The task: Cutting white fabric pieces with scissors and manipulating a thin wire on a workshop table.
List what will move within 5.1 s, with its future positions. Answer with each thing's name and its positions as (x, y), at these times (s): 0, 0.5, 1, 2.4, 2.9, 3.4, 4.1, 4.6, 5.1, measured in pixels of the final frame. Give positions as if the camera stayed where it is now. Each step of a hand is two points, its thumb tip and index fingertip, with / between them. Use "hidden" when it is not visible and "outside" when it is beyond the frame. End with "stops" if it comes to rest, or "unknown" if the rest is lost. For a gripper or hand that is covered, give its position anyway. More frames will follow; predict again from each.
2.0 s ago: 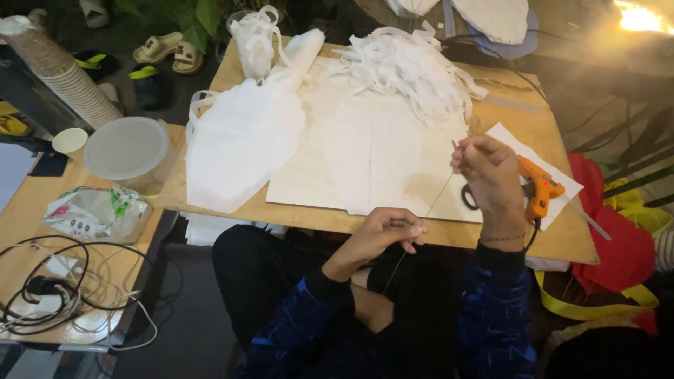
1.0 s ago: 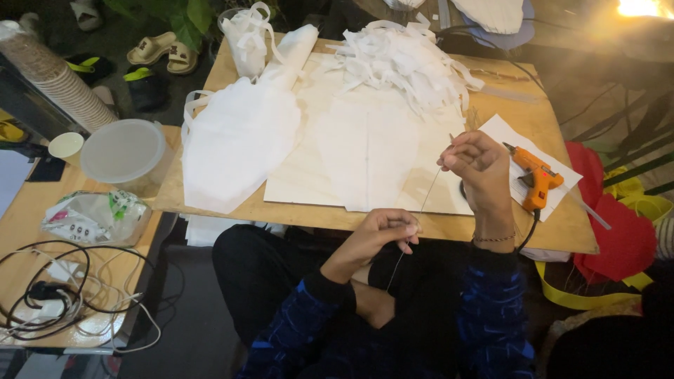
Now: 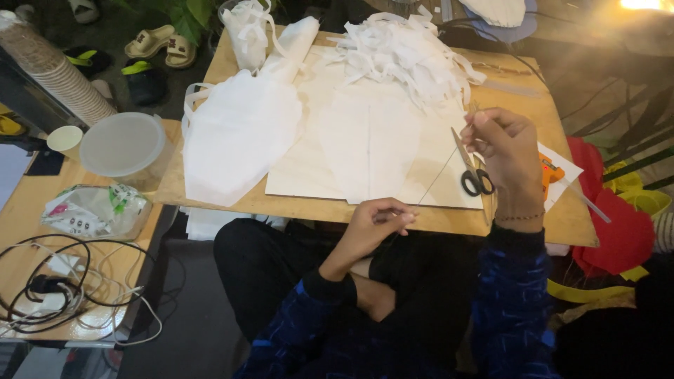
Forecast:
thin metal wire: (442, 169) (444, 155) (428, 155) (432, 152) (430, 156) (428, 155) (425, 148) (425, 153) (424, 120)
left hand: (412, 218)/(414, 211) (402, 218)/(404, 217) (391, 210)/(394, 204) (395, 210)/(398, 205) (391, 213)/(394, 208) (401, 216)/(401, 210) (387, 209)/(389, 205) stops
right hand: (477, 114)/(474, 122) (499, 73)/(495, 70) (407, 184)/(402, 182) (408, 189)/(409, 181) (404, 190)/(408, 183) (419, 170)/(418, 161) (411, 171)/(410, 164) (409, 168)/(411, 164) (406, 167)/(403, 153)

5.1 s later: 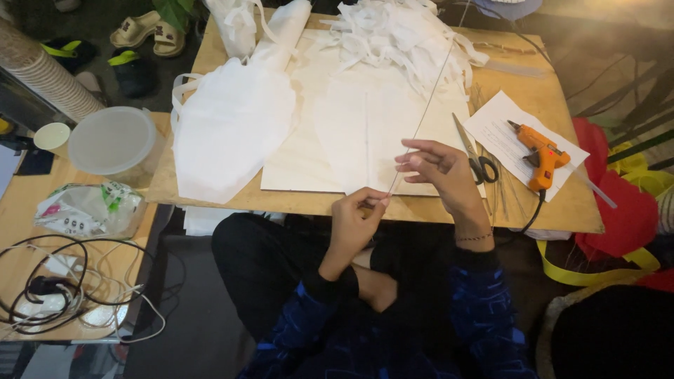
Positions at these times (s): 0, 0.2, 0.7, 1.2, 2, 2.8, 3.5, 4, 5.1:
thin metal wire: (427, 107) (426, 106) (427, 127) (407, 121) (404, 128) (401, 124) (392, 128) (392, 139) (390, 151)
left hand: (386, 200)/(388, 196) (384, 196)/(387, 191) (393, 208)/(397, 199) (407, 92)/(404, 70) (417, 80)/(420, 76) (416, 68)/(418, 63) (400, 67)/(403, 61) (395, 69)/(396, 63) (380, 82)/(386, 82)
right hand: (409, 158)/(405, 143) (424, 151)/(416, 136) (410, 155)/(407, 147) (390, 196)/(388, 187) (391, 198)/(384, 194) (388, 212)/(383, 208) (390, 228)/(385, 224) (393, 231)/(387, 228) (386, 232)/(383, 228)

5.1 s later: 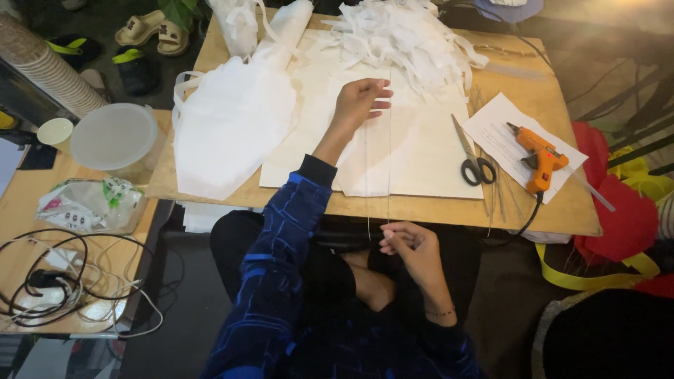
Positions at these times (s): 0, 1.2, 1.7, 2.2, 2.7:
left hand: (381, 82)/(388, 82) (389, 88)/(392, 99) (392, 71)/(401, 72) (390, 67)/(391, 71) (378, 72)/(368, 61)

